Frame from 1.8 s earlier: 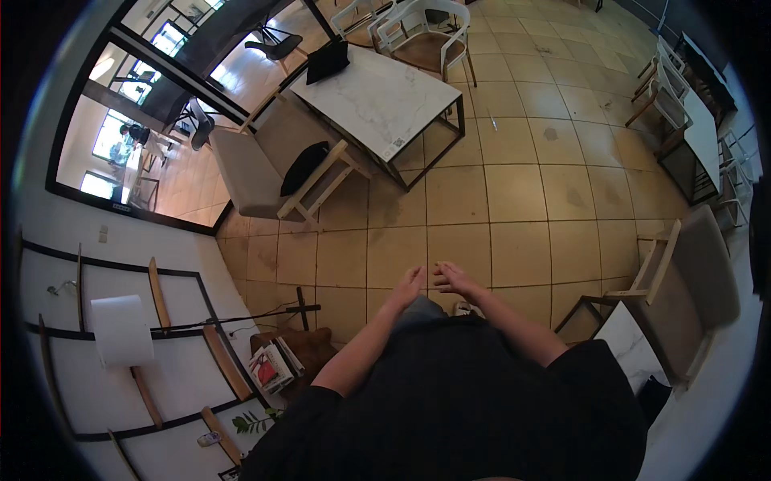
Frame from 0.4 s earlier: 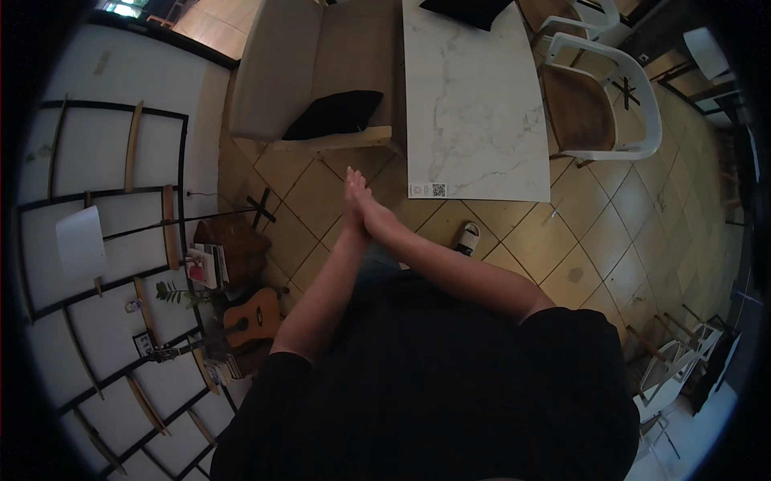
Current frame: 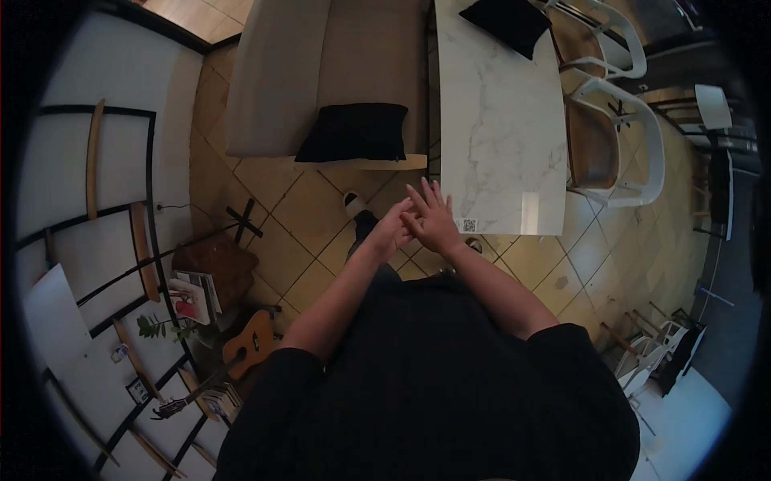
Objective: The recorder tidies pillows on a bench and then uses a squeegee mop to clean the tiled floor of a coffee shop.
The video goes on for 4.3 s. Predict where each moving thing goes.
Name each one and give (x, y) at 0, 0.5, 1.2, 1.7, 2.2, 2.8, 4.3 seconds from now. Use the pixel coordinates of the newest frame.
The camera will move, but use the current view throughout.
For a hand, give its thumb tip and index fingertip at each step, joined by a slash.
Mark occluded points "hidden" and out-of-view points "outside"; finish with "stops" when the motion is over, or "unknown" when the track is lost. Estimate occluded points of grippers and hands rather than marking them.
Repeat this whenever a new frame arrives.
black square pillow: (355, 132) (355, 132) (365, 85) (320, 87) (341, 50) (330, 128) (315, 117)
left hand: (403, 199)/(417, 202) (323, 179)/(313, 160) (350, 75)/(340, 84) (308, 69)/(307, 78) (312, 75)/(314, 71) (321, 157)/(306, 157) (261, 65)/(232, 69)
right hand: (403, 217)/(411, 188) (468, 285)/(475, 282) (423, 167)/(430, 164) (450, 201)/(459, 199) (441, 232)/(449, 230) (424, 225)/(433, 225) (473, 26)/(478, 36)

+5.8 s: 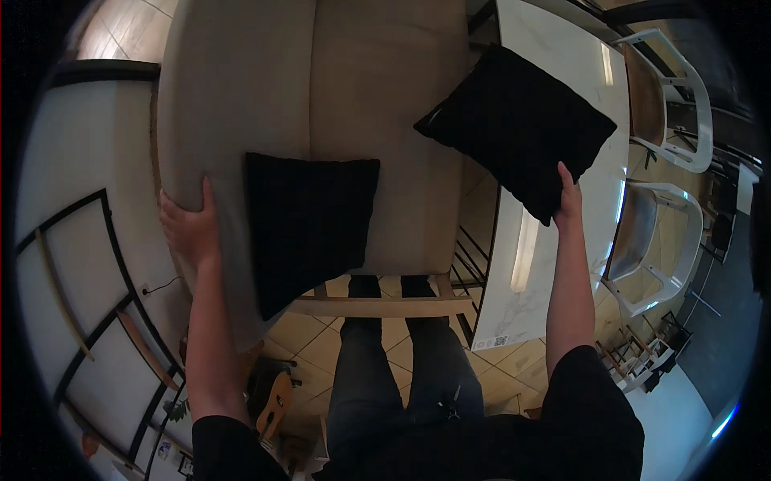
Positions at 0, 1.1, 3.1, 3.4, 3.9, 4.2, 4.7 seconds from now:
black square pillow: (518, 127) (288, 67) (304, 50) stops
white marble-top table: (560, 180) (560, 180) (560, 180) (560, 180) (560, 180) (560, 180) (569, 198)
left hand: (206, 181)/(161, 191) (220, 184)/(170, 194) (390, 358)/(388, 333) (418, 330)/(403, 311) (487, 325)/(471, 337) (478, 321)/(474, 316) (480, 309)/(480, 304)
right hand: (561, 162)/(557, 158) (264, 97)/(285, 72) (454, 422)/(453, 414) (485, 398)/(489, 389) (556, 331)/(552, 328) (566, 313)/(549, 307) (566, 303)/(547, 298)

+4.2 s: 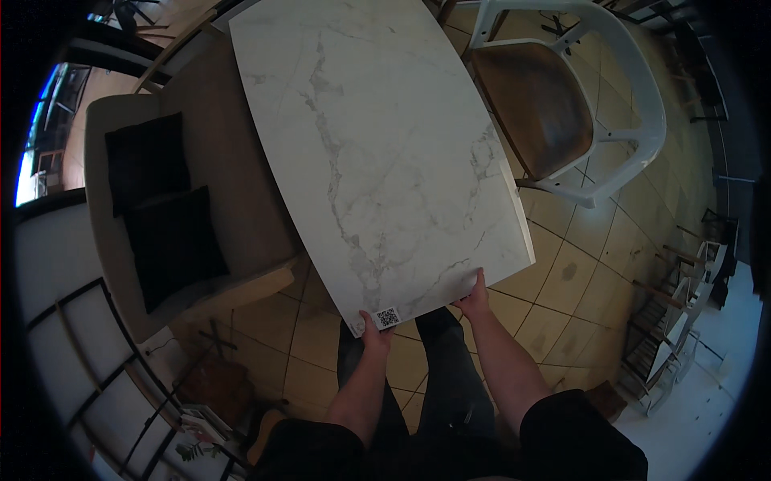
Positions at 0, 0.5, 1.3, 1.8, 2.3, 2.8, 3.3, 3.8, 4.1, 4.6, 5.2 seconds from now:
white marble-top table: (379, 156) (372, 135) (374, 113) (448, 89) (448, 89) (448, 89) (448, 89) hidden hidden hidden hidden
left hand: (358, 312)/(370, 310) (349, 297)/(361, 294) (345, 265)/(356, 269) (361, 266)/(344, 264) (498, 239)/(474, 227) (584, 219)/(562, 203) (709, 265)/(696, 264) (747, 189)/(733, 195) unknown
right hand: (480, 268)/(462, 270) (470, 255)/(453, 260) (459, 221)/(452, 236) (486, 282)/(488, 277) (499, 386)/(496, 386) (590, 352)/(585, 352) (713, 275)/(701, 261) (741, 190)/(733, 189) (741, 142)/(739, 141) (695, 194)/(693, 210) (689, 69)/(683, 70)

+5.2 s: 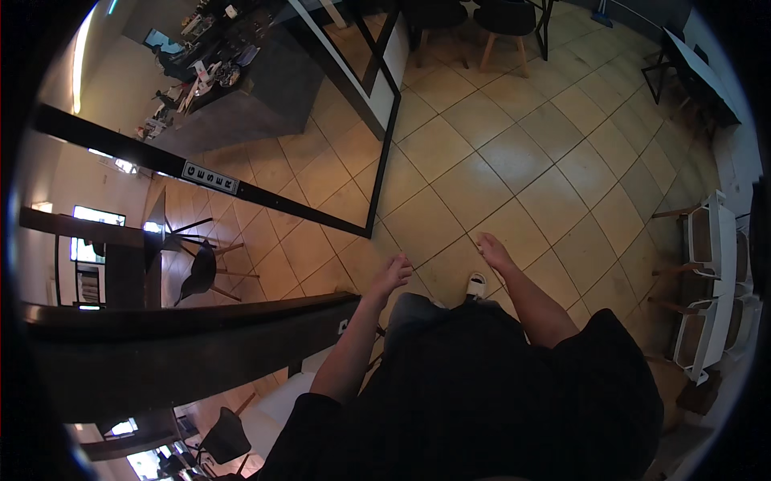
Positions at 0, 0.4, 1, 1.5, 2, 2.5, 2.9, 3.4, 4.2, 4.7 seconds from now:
black-framed sliding glass door: (247, 114) (267, 120) (263, 161) (260, 178) (253, 216) (252, 216) (261, 168) (271, 137) (271, 137) hidden
left hand: (404, 255)/(406, 259) (348, 201)/(333, 194) (326, 233)/(322, 221) (329, 245)/(323, 231) (320, 280)/(316, 265) (320, 304)/(313, 295) (317, 310)/(316, 308) (341, 256)/(340, 257) (486, 76)/(491, 85) (563, 38)/(568, 55)
right hand: (480, 238)/(479, 238) (472, 206)/(466, 218) (444, 196)/(438, 208) (438, 186)/(435, 200) (451, 193)/(449, 208) (450, 179)/(448, 194) (453, 168)/(451, 183) (484, 163)/(487, 179) (519, 74)/(510, 83) (572, 38)/(571, 48)

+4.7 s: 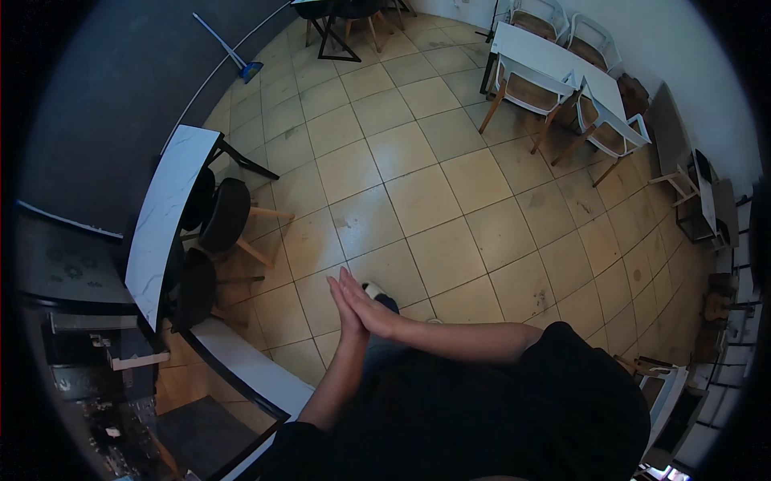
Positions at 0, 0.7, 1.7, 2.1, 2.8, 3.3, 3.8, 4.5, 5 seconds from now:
left hand: (329, 281)/(343, 268) (305, 113)/(323, 122) (242, 49)/(255, 53) (250, 30)/(256, 35) (228, 37)/(228, 44) (224, 28)/(226, 34) (213, 28)/(210, 35) (213, 27)/(213, 29) (204, 28)/(203, 30)
right hand: (347, 287)/(344, 272) (304, 103)/(304, 121) (251, 38)/(246, 54) (258, 26)/(254, 37) (227, 29)/(226, 38) outside outside (227, 2)/(224, 4) (216, 50)/(218, 52)

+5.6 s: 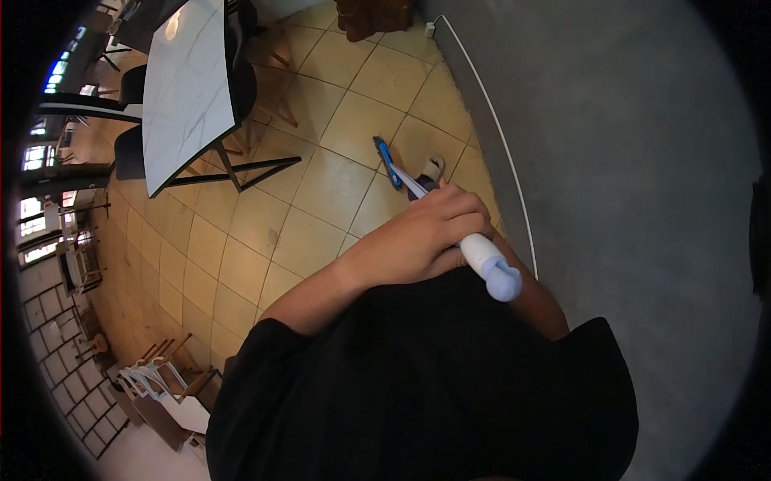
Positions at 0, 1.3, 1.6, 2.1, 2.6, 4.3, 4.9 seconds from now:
blue long-handled broom: (428, 198) (395, 135) (353, 90) (313, 56) (360, 98) (420, 148) (403, 132)
left hand: (477, 258)/(486, 241) outside outside outside outside outside outside
right hand: (445, 201)/(434, 200) (387, 35)/(385, 38) outside/(324, 0) outside (325, 23)/(327, 31) (420, 84)/(422, 94) (397, 45)/(401, 53)

